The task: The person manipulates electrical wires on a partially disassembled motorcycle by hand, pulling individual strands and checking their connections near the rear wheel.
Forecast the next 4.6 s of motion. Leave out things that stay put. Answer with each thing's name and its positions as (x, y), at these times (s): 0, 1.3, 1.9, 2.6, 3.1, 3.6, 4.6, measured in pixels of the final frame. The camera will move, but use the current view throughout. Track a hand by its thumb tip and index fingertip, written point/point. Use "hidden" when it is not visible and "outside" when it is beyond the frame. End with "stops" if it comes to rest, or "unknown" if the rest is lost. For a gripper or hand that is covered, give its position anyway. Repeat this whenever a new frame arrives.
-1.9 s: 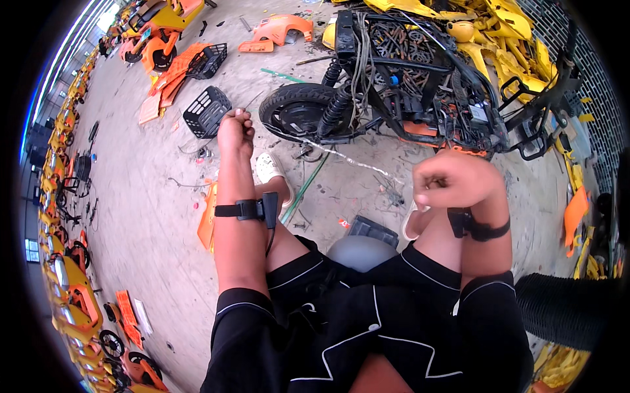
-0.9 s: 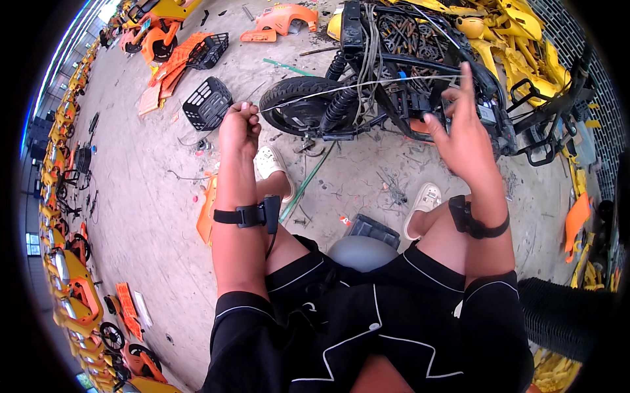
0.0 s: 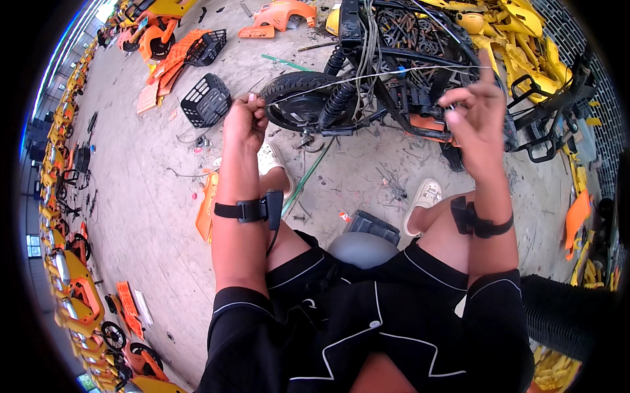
thin silver wire: (369, 76) (319, 144) (337, 112) (361, 74) (322, 123) (325, 114) (331, 95)
left hand: (258, 99)/(254, 96) (230, 99)/(225, 97) (244, 98)/(241, 95) (240, 97)/(237, 97) (228, 100)/(223, 99) (246, 98)/(243, 96) (224, 104)/(223, 103)
right hand: (455, 116)/(469, 85) (433, 225)/(437, 213) (498, 238)/(495, 209) (445, 132)/(459, 95) (426, 179)/(432, 171) (475, 221)/(479, 208) (437, 140)/(429, 91)

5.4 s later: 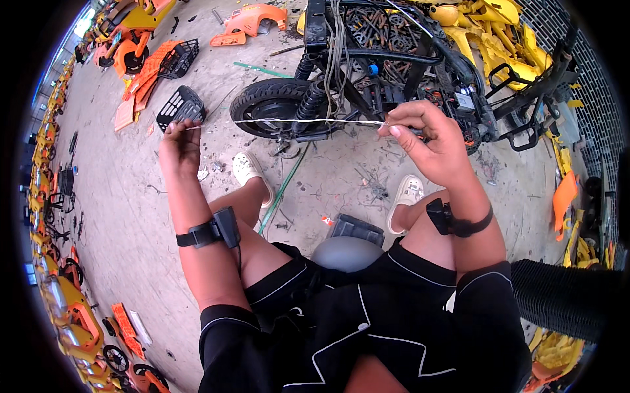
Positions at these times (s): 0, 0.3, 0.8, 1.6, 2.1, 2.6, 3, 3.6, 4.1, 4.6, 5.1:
thin silver wire: (287, 120) (278, 122) (285, 129) (329, 127) (325, 124) (324, 123) (321, 123) (321, 121) (317, 112) (306, 130) (307, 121)
left hand: (174, 122)/(175, 122) (158, 127)/(153, 131) (155, 130)/(150, 133) (325, 135)/(319, 127) (327, 130)/(323, 123) (329, 126)/(326, 119) (327, 127)/(323, 120) (327, 124)/(324, 121) (311, 121)/(308, 117) (317, 142)/(330, 131) (171, 109)/(193, 108)
right hand: (395, 131)/(392, 116) (390, 130)/(389, 115) (396, 124)/(393, 119) (375, 155)/(366, 142) (352, 167)/(347, 153) (346, 174)/(337, 152) (348, 174)/(345, 158) (347, 142)/(340, 129) (343, 140)/(341, 128) (348, 122)/(340, 150) (403, 109)/(399, 120)

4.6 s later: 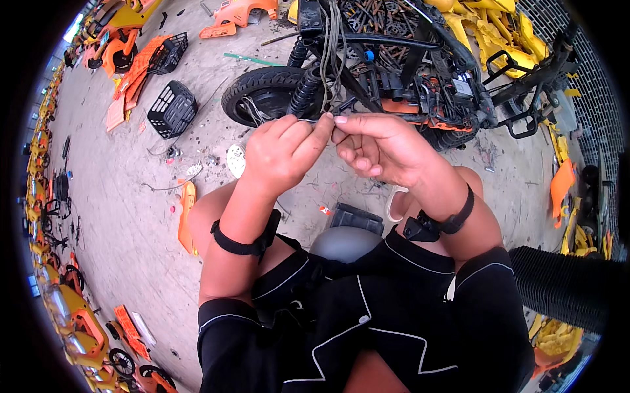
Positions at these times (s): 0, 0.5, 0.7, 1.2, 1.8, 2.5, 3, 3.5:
thin silver wire: (303, 120) (304, 110) (303, 114) (316, 117) (332, 100) (336, 117) (378, 154) (306, 190)
left hand: (315, 131)/(329, 119) (159, 105)/(182, 102) (157, 108)/(173, 106) (166, 101)/(184, 103) (343, 206)/(341, 200) (283, 186)/(278, 183) (175, 260)/(201, 280) (55, 251)/(64, 257)
right hand: (348, 110)/(340, 139) (404, 96)/(400, 107) (408, 104)/(403, 110) (424, 95)/(413, 101) (426, 82)/(419, 91) (426, 77)/(422, 88) (467, 70)/(449, 60) (472, 139)/(452, 138)

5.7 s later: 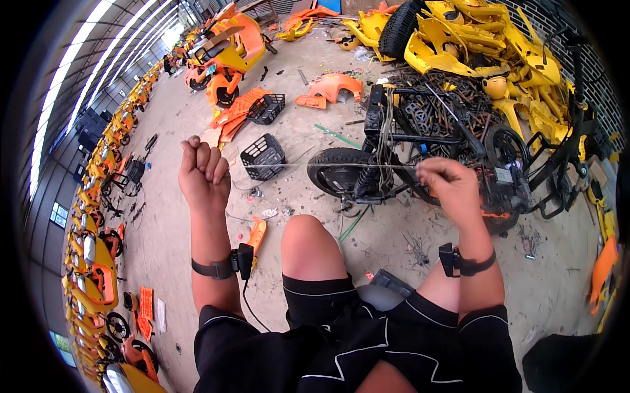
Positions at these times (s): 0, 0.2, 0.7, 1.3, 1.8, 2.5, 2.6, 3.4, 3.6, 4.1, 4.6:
thin silver wire: (323, 164) (358, 155) (370, 212) hidden hidden hidden hidden hidden hidden (381, 177) (368, 170)
left hand: (186, 141)/(197, 144) (217, 138)/(223, 137) (312, 133)/(327, 143) (392, 164)/(403, 156) (345, 150)/(373, 136) (372, 176)/(400, 160) (374, 177)/(401, 162) (419, 197)/(417, 181) (414, 191)/(415, 184) (366, 158)/(373, 157) (348, 149)/(358, 147)
right hand: (429, 176)/(424, 166) (481, 165)/(474, 156) (417, 229)/(411, 216) (414, 145)/(406, 138) (376, 166)/(380, 143) (416, 145)/(413, 136) (420, 143)/(411, 132) (452, 141)/(446, 135) (441, 143)/(439, 136) (398, 169)/(381, 182) (374, 194)/(383, 178)

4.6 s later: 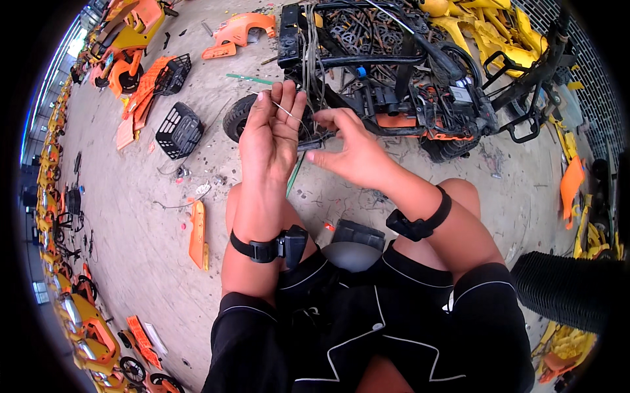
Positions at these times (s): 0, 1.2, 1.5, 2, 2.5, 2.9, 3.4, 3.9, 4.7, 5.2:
thin silver wire: (295, 118) (281, 134) (276, 138) (280, 123) (275, 127) (274, 126) (278, 129) (279, 127) (282, 123) (279, 146)
left hand: (261, 96)/(274, 90) (227, 101)/(234, 96) (208, 104)/(215, 98) (211, 102)/(219, 97) (202, 102)/(209, 96) (202, 101)/(211, 95) (207, 100)/(215, 93) (206, 98)/(213, 93) (206, 98)/(213, 91) (176, 111)/(181, 104)
right hand: (311, 150)/(319, 124) (315, 162)/(319, 158) (302, 153)/(304, 169) (317, 138)/(314, 146) (314, 135)/(311, 150) (309, 150)/(313, 150) (317, 151)/(320, 158) (318, 152)/(321, 152) (318, 149)/(325, 148) (328, 162)/(320, 163)

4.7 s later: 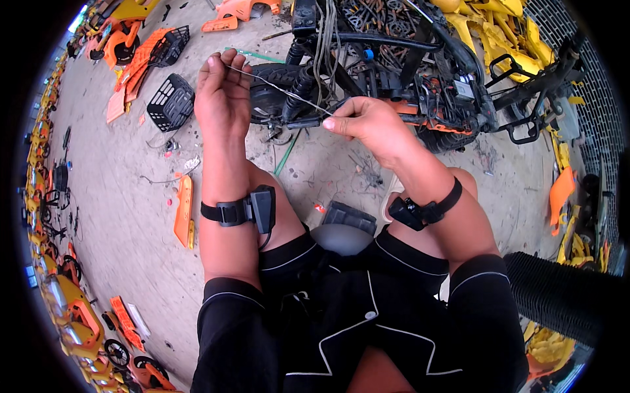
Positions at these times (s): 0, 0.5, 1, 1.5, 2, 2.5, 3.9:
thin silver wire: (288, 93) (282, 118) (303, 121) (339, 93) (337, 101) (313, 92) (305, 79)
left hand: (209, 62)/(218, 56) (174, 76)/(180, 69) (181, 74)/(188, 68) (324, 97)/(325, 88) (333, 96)/(338, 89) (276, 68)/(290, 70) (232, 78)/(241, 77)
right hand: (325, 124)/(331, 124) (333, 139)/(323, 140) (342, 136)/(322, 127) (333, 114)/(348, 118) (336, 127)/(352, 127) (335, 120)/(338, 127) (359, 111)/(355, 75)

